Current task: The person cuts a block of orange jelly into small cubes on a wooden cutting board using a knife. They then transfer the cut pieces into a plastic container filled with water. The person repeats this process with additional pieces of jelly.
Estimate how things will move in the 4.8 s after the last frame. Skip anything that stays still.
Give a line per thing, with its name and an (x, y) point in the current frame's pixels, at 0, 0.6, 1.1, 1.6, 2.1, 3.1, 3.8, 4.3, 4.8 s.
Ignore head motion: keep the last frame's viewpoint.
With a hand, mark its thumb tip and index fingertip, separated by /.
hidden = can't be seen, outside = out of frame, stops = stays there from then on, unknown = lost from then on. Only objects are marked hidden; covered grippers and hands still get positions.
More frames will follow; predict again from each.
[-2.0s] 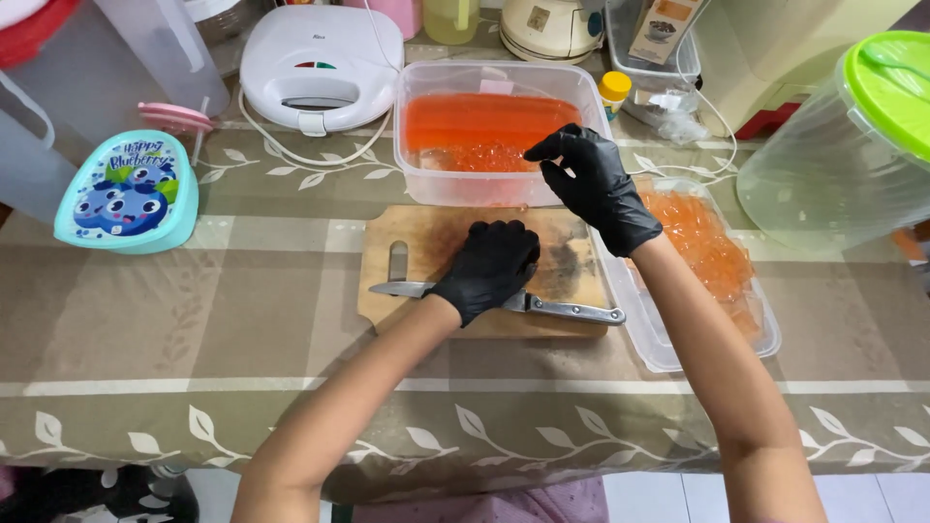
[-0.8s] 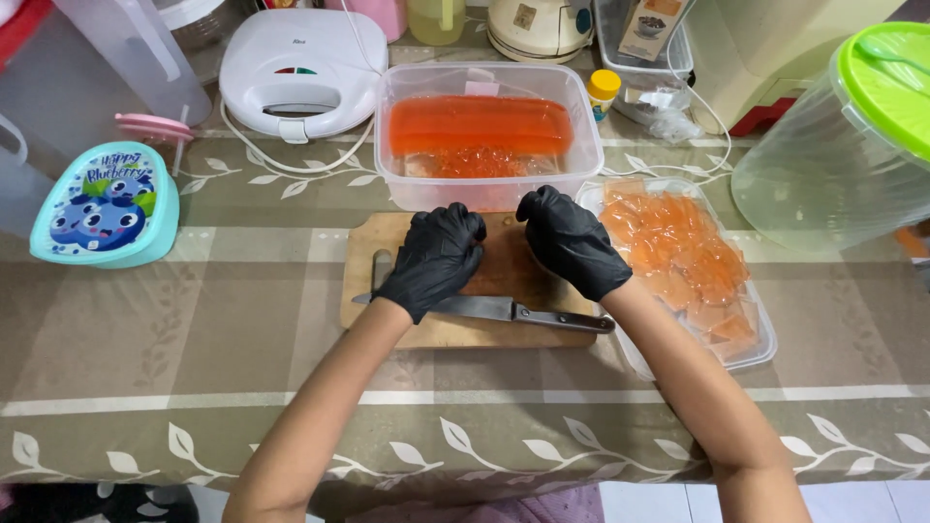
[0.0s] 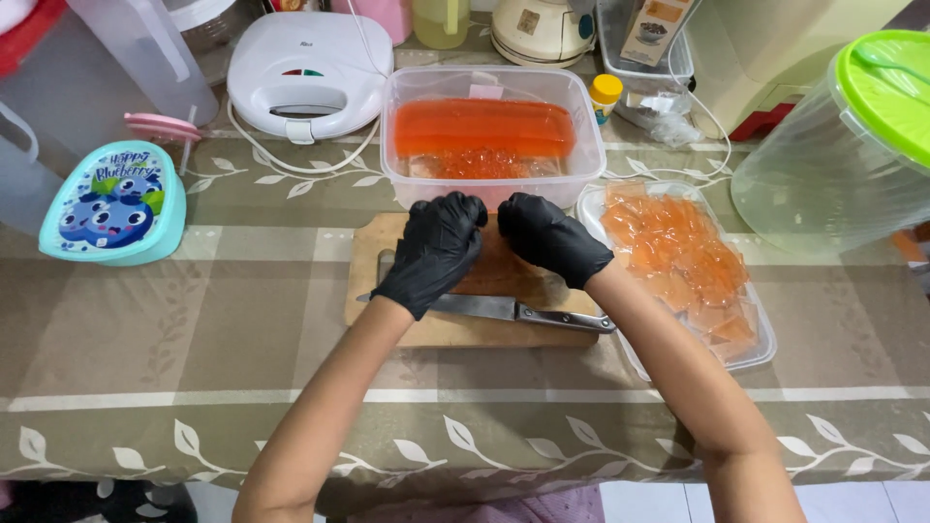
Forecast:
orange jelly slice: hidden hidden hidden hidden (668, 286) (635, 260) (482, 274) (480, 272) (470, 267)
left hand: (477, 229)/(476, 219) (447, 165)/(451, 155) (454, 162)/(464, 140) (645, 284)/(652, 262) (647, 289)/(633, 266) (644, 252)/(641, 245) (471, 267)/(459, 265) (457, 262)/(442, 259) (419, 231)/(408, 226)
right hand: (502, 228)/(502, 217) (517, 160)/(516, 152) (623, 184)/(616, 166) (701, 273)/(706, 268) (678, 278)/(682, 267) (647, 275)/(648, 260) (515, 277)/(513, 270) (484, 272)/(490, 260) (507, 332)/(491, 304)

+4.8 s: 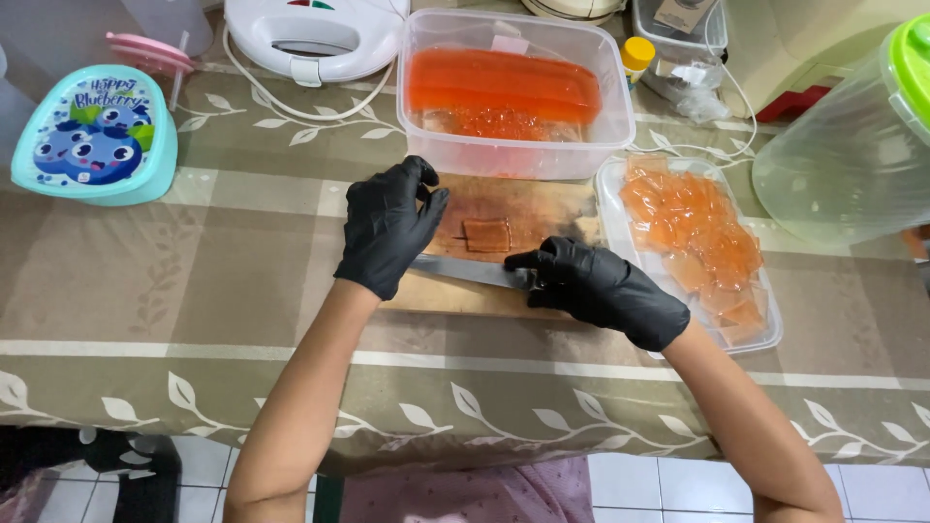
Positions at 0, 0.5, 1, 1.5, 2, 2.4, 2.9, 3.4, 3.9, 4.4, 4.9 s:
steel kitchen knife: (497, 275) (543, 220) (542, 217) (538, 217) (548, 211) (543, 219) (549, 220) (550, 217) (541, 229) (555, 221) (547, 235)
left hand: (445, 189)/(434, 183) (488, 204)/(483, 187) (521, 274)/(510, 239) (515, 280)/(514, 246) (520, 267)/(507, 230) (515, 278)/(511, 245) (509, 281)/(513, 247) (508, 281)/(514, 249) (518, 281)/(509, 247) (513, 290)/(515, 255) (514, 293)/(515, 260)
right hand: (530, 301)/(514, 272) (568, 232)/(558, 222) (567, 217)/(561, 212) (559, 219)/(557, 215) (569, 211)/(564, 207) (567, 222)/(561, 217) (569, 224)/(566, 222) (574, 219)/(572, 217) (570, 232)/(569, 226) (576, 222)/(576, 224) (574, 236)/(569, 232)

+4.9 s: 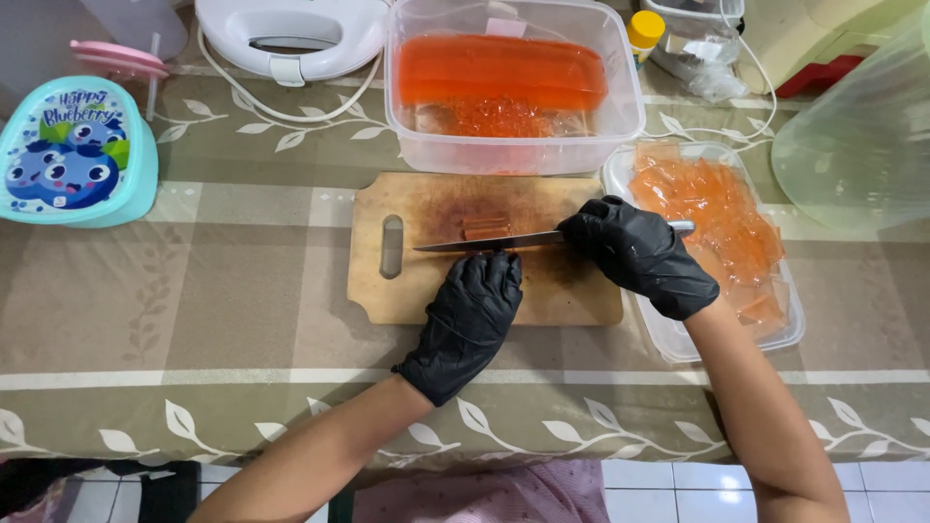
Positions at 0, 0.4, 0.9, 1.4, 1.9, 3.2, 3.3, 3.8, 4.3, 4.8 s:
steel kitchen knife: (552, 237) (568, 235) (575, 240) (575, 227) (614, 294) (543, 328) (539, 319) (541, 326) (536, 324) (529, 312)
left hand: (519, 297)/(519, 263) (514, 295)/(518, 263) (467, 229)/(466, 192) (462, 225)/(458, 191) (500, 247)/(490, 202) (503, 230)/(498, 203) (505, 228)/(497, 200) (503, 230)/(495, 204) (491, 234)/(486, 212) (499, 232)/(487, 201)
right hand: (581, 240)/(576, 235) (593, 236)/(589, 235) (604, 237)/(598, 236) (600, 227)/(596, 227) (620, 306)/(621, 291) (546, 341)/(540, 296) (541, 334)/(535, 287) (543, 347)/(540, 300) (541, 349)/(539, 305) (529, 327)/(525, 286)

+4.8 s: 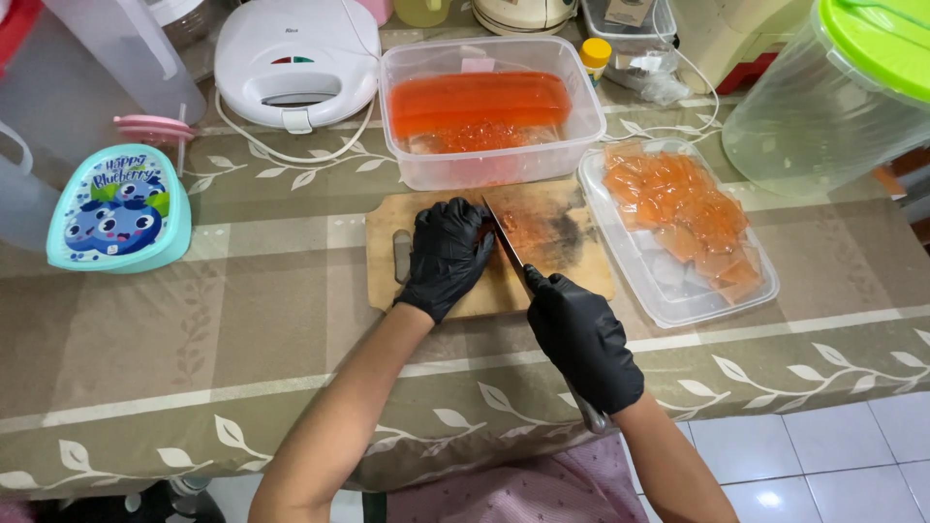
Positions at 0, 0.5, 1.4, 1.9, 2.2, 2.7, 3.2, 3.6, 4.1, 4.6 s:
steel kitchen knife: (532, 293) (543, 305) (524, 296) (532, 305) (526, 306) (514, 294) (528, 307) (521, 312) (512, 297) (524, 311)
left hand: (495, 232)/(481, 206) (497, 231)/(479, 205) (491, 232)/(479, 212) (487, 237)/(475, 214) (481, 239)/(469, 218) (484, 232)/(466, 205) (480, 238)/(469, 218) stops

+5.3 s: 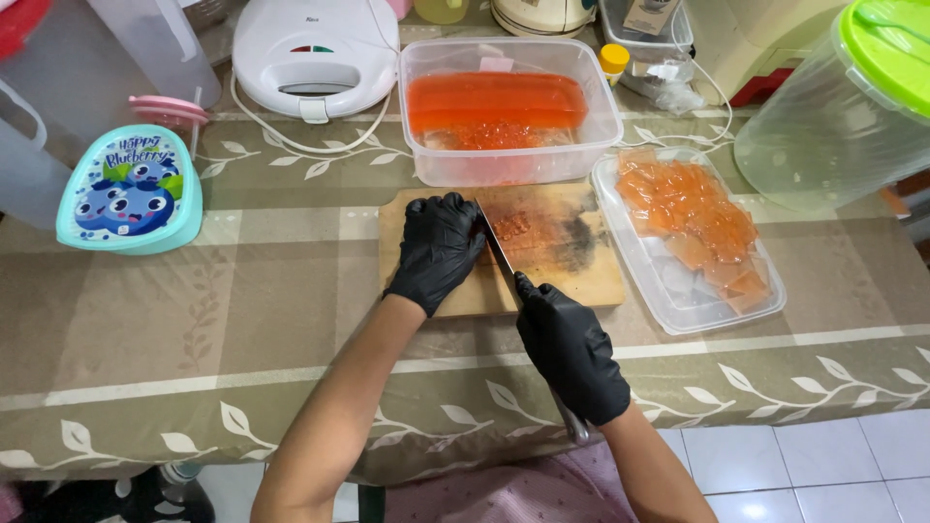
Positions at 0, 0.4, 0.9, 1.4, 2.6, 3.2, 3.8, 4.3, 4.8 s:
steel kitchen knife: (520, 302) (525, 312) (561, 292) (524, 266) (535, 271) stops
orange jelly slice: (510, 230) (510, 230) (510, 230) (510, 230) (510, 230) (513, 219) (523, 154) (515, 120) (505, 127)
left hand: (486, 228)/(473, 223) (482, 226)/(470, 224) (465, 193)/(456, 185) (464, 197)/(459, 195) (492, 242)/(490, 202) (508, 229)/(506, 206) (523, 179)/(515, 152) (503, 99)/(508, 99) (484, 104)/(494, 94)
right hand: (523, 313)/(515, 274) (531, 328)/(523, 286) (567, 313)/(551, 271) (559, 278)/(530, 262) (533, 225)/(523, 199) (506, 246)/(505, 215) (527, 175)/(524, 148) (529, 108)/(524, 109) (520, 155)/(509, 158)

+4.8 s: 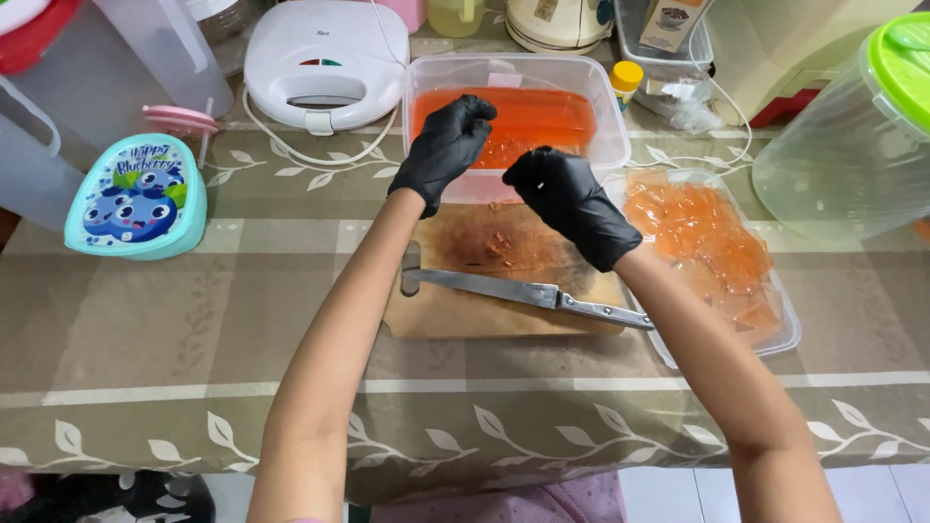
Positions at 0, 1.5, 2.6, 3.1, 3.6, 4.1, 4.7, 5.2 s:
left hand: (482, 124)/(494, 114) (479, 218)/(490, 204) (487, 222)/(490, 211) (449, 212)/(447, 210) (442, 225)/(438, 212) (435, 220)/(433, 213) (418, 228)/(426, 214) (438, 222)/(432, 214)
right hand: (518, 176)/(506, 179) (513, 216)/(501, 203) (515, 220)/(496, 208) (480, 241)/(461, 229) (496, 262)/(484, 253) (473, 231)/(468, 217) (523, 131)/(493, 132) (519, 155)/(509, 130)

